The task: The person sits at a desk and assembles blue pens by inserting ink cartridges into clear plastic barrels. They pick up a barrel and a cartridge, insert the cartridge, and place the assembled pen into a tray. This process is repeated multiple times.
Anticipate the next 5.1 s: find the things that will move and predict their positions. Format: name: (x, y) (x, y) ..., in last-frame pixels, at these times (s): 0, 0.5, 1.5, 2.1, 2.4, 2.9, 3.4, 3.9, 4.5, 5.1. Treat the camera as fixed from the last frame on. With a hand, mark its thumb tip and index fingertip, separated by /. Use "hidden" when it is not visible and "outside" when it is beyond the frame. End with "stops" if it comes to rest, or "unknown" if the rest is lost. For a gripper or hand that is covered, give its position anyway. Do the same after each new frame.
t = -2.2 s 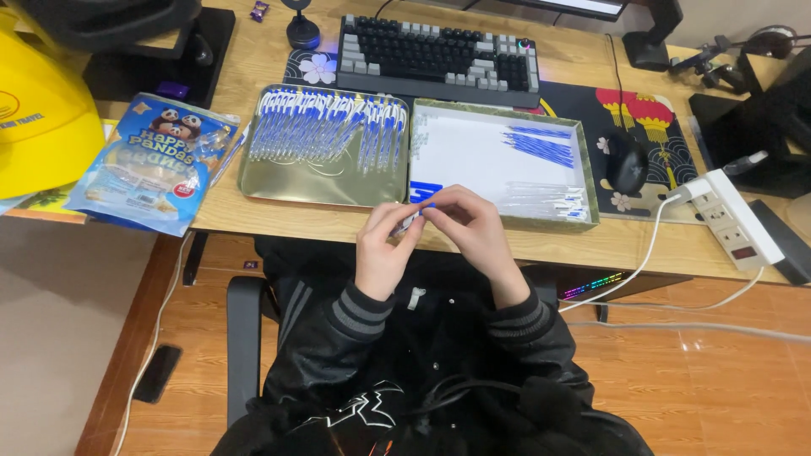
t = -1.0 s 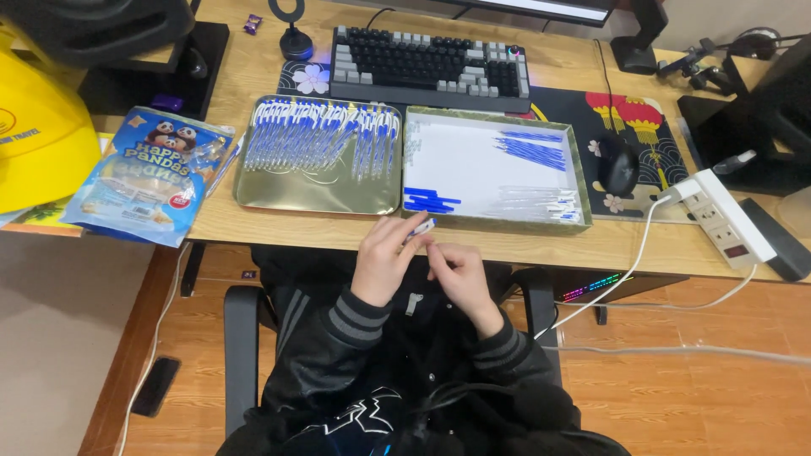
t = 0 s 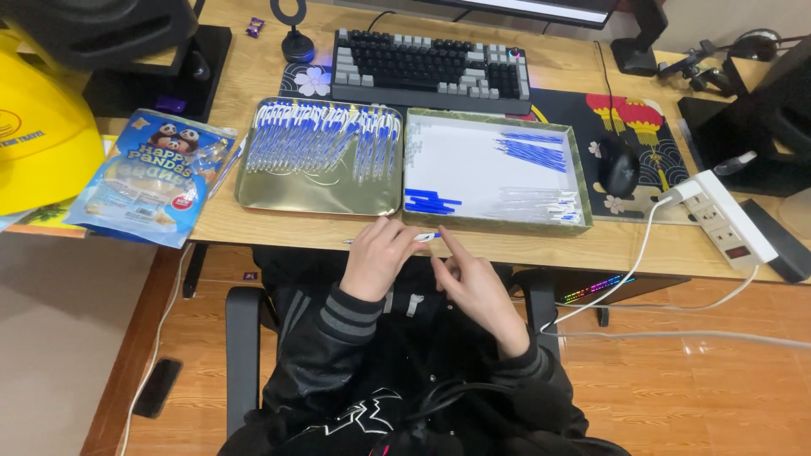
clear pen barrel with white and blue top: hidden hidden hidden hidden hidden (438, 175) (364, 211) (376, 211) (397, 225) (399, 228)
left hand: (425, 244)/(418, 235) (428, 246)/(420, 236) (321, 123)/(312, 120) (359, 153)/(360, 151) (385, 177)/(390, 173) (423, 208)/(433, 188) (377, 201)/(378, 186) (399, 215)/(393, 202) (410, 223)/(413, 211) (410, 227)/(414, 213)
right hand: (434, 261)/(443, 229) (450, 252)/(456, 221) (535, 163)/(535, 154) (528, 194)/(524, 188) (528, 193)/(524, 185) (452, 171)/(448, 155) (427, 143)/(419, 141) (434, 156)/(433, 152) (416, 229)/(406, 225) (420, 223)/(409, 218)

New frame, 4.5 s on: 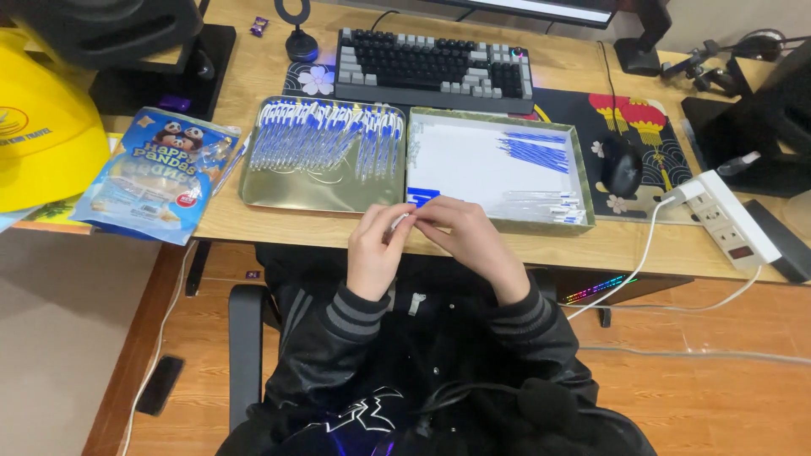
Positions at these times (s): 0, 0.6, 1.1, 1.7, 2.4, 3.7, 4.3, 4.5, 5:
right hand: (418, 225)/(408, 221) (422, 219)/(411, 214) (446, 200)/(431, 179) (542, 153)/(541, 154) (447, 208)/(440, 199) (441, 184)/(436, 183) (413, 214)/(406, 206) (416, 210)/(412, 204) (421, 202)/(419, 188)

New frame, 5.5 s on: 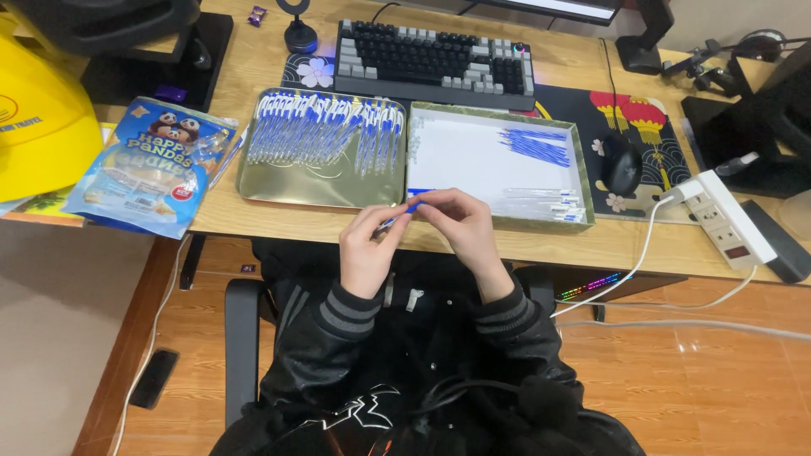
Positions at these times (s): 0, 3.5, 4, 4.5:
right hand: (418, 208)/(418, 196) (581, 378)/(581, 367) unknown

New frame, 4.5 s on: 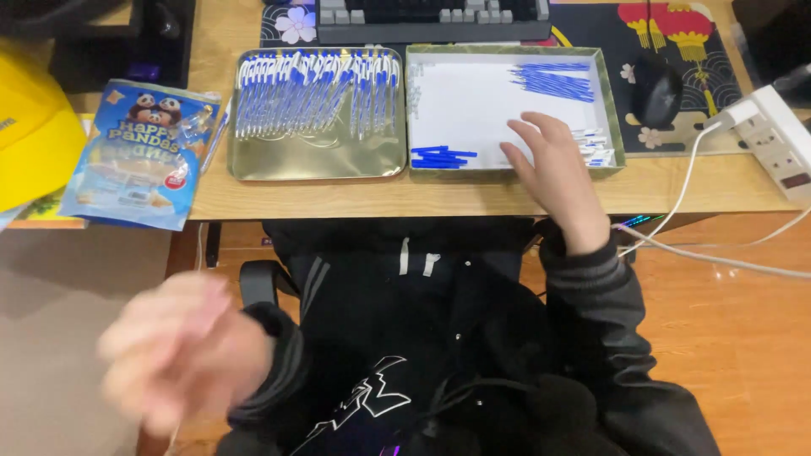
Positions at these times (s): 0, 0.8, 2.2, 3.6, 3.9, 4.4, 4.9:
clear pen barrel with white and blue top: hidden hidden (364, 196) (414, 211) stops
left hand: (152, 391)/(183, 356) (390, 167)/(408, 158) (378, 196)/(374, 187) (427, 210)/(426, 198) (434, 211)/(432, 199) stops
right hand: (507, 142)/(508, 120) (513, 98)/(511, 75) (426, 84)/(424, 85) (430, 203)/(426, 194) (509, 86)/(504, 83) (535, 80)/(546, 80) (526, 83)/(513, 76)

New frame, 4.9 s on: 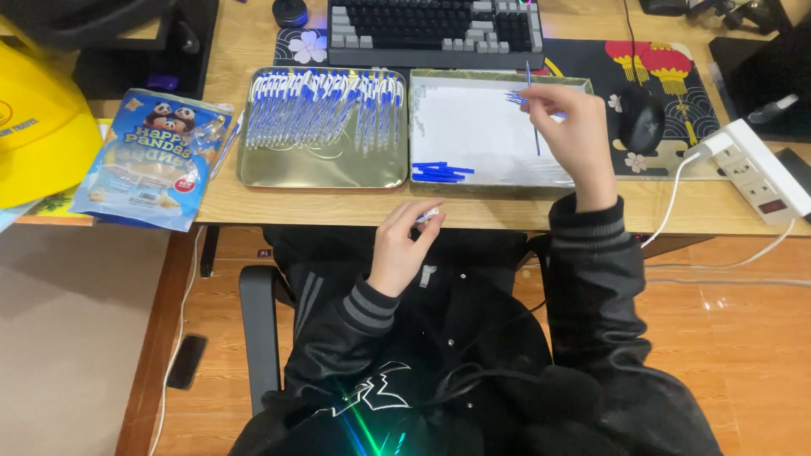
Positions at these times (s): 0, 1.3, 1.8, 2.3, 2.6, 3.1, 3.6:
clear pen barrel with white and blue top: (426, 217) (415, 217) (412, 215) (404, 212) (426, 219) stops
blue pen plunger: hidden hidden hidden (434, 202) (448, 209) (441, 210) (464, 208)
left hand: (442, 217)/(442, 205) (432, 211)/(435, 197) (432, 208)/(435, 194) (420, 205)/(420, 187) (442, 217)/(445, 204) (433, 215)/(438, 203) (439, 219)/(443, 212)
right hand: (532, 106)/(520, 99) (455, 158)/(451, 154) (448, 164)/(445, 160) (446, 205)/(439, 197) (456, 202)/(451, 196) (442, 216)/(435, 194) (449, 214)/(455, 195)

